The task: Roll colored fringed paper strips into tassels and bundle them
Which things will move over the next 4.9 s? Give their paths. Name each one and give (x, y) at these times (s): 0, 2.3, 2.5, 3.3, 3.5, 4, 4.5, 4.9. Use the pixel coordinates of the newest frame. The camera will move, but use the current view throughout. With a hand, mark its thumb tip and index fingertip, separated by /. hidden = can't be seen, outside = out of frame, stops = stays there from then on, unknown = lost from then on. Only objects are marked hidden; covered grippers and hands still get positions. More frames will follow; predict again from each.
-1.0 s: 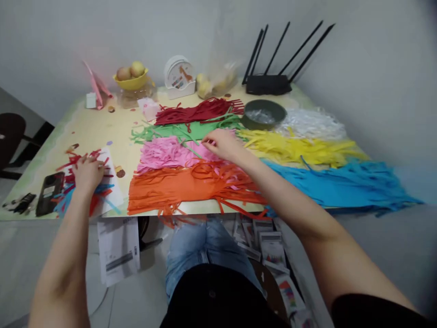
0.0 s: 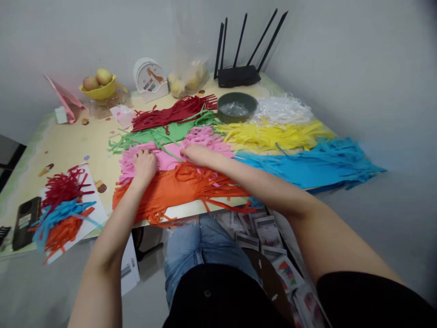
pink fringed paper sheet: (171, 155) hidden (46, 122) (157, 187) (163, 186) (170, 192) (174, 182) (199, 186)
right hand: (186, 158)/(181, 157) (180, 143)/(177, 133) (167, 138)/(163, 130) (175, 177)/(175, 178) (183, 181)/(184, 177) (190, 181)/(189, 172) (204, 176)/(196, 170) (221, 181)/(214, 182)

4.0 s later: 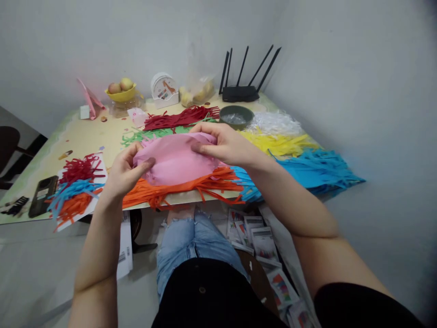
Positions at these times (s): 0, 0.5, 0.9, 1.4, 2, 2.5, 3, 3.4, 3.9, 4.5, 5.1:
pink fringed paper sheet: (175, 159) (179, 151) (196, 154) (186, 155) (186, 163) (179, 169) (184, 161) (184, 162) (189, 161) (182, 163) (186, 160)
left hand: (156, 162)/(141, 163) (150, 161)/(133, 164) (192, 167)/(180, 161) (163, 154)/(158, 153) (168, 166)/(163, 170) (176, 171)/(173, 158) (173, 164)/(163, 176) (157, 169)/(154, 168) (173, 163)/(172, 167) (160, 169)/(159, 172) (172, 166)/(171, 159)
right hand: (190, 148)/(190, 146) (200, 147)/(195, 145) (211, 149)/(206, 150) (204, 145)/(199, 142) (222, 173)/(200, 166) (194, 163)/(194, 169) (197, 159)/(206, 160) (210, 159)/(197, 156) (208, 158)/(198, 156) (214, 161)/(205, 168) (202, 159)/(198, 152)

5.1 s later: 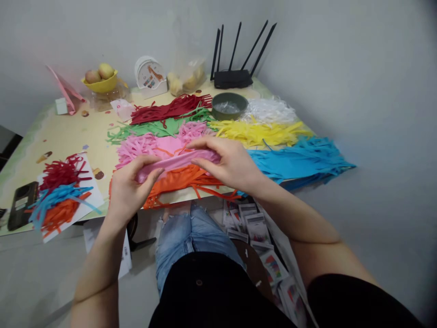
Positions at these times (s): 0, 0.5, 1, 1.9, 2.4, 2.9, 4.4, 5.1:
pink fringed paper sheet: (176, 162) (173, 165) (172, 169) (171, 169) (178, 178) (175, 201) (174, 227) (170, 209)
left hand: (161, 170)/(159, 162) (154, 171)/(155, 167) (158, 174)/(152, 185) (156, 175)/(154, 177) (170, 183)/(174, 177) (165, 211)/(178, 209) (167, 208)/(170, 219) (164, 192)/(167, 198)
right hand: (194, 160)/(188, 152) (195, 161)/(184, 160) (190, 165)/(185, 162) (190, 171)/(187, 173) (194, 180)/(185, 185) (177, 209)/(177, 214) (167, 206)/(168, 210) (182, 173)/(179, 173)

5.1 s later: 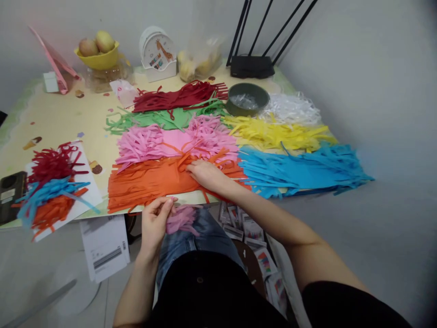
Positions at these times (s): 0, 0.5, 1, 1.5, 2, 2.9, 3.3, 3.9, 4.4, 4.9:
right hand: (190, 173)/(185, 172) (179, 185)/(178, 183) (177, 196)/(173, 196) (177, 198)/(175, 197) (176, 196)/(175, 196) (177, 200)/(177, 199) (178, 200)/(177, 198) (177, 198)/(179, 199) (180, 199)/(179, 199) (174, 197)/(176, 198)

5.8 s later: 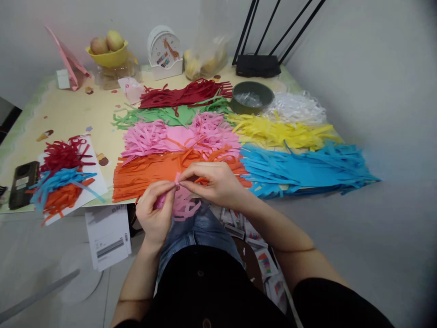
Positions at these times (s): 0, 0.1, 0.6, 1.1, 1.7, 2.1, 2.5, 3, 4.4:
pink fringed paper sheet: (180, 200) (180, 199) (180, 200) (179, 201) (178, 198) (179, 197) (182, 196) (96, 166) (70, 140)
left hand: (174, 189)/(176, 187) (175, 188)/(176, 186) (175, 186)/(174, 184) (174, 186)/(171, 185) (175, 187)/(172, 185) (176, 185)/(174, 182) (172, 183)/(167, 184) (70, 146)/(66, 142) (172, 144)/(173, 145)
right hand: (180, 184)/(180, 187) (180, 183)/(181, 186) (178, 183)/(179, 187) (179, 187)/(176, 190) (184, 180)/(184, 183) (178, 181)/(180, 181) (181, 173)/(183, 176) (184, 165)/(178, 160) (182, 156)/(179, 156)

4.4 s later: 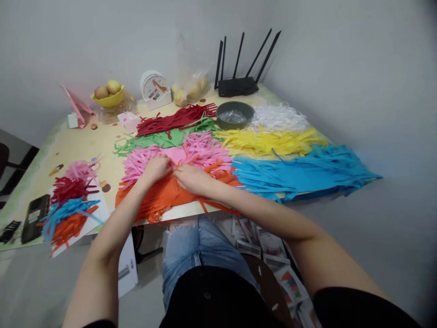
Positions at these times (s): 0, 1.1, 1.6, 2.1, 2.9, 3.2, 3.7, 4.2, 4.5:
pink fringed paper sheet: (176, 156) (170, 153) (157, 150) outside (154, 223) (160, 211) (168, 218) (181, 223) (186, 204)
left hand: (169, 166)/(170, 166) (160, 153)/(161, 151) (130, 146)/(132, 146) outside (151, 207)/(143, 206) (143, 194)/(142, 193) (138, 212)/(145, 221) (181, 223)/(173, 211) (172, 204)/(157, 212)
right hand: (177, 177)/(175, 176) (164, 170)/(163, 162) (166, 159)/(170, 154) (174, 157)/(176, 153) (168, 205)/(188, 189) (183, 185)/(189, 184) (206, 187)/(210, 201) (203, 194)/(206, 211) (205, 203)/(178, 185)

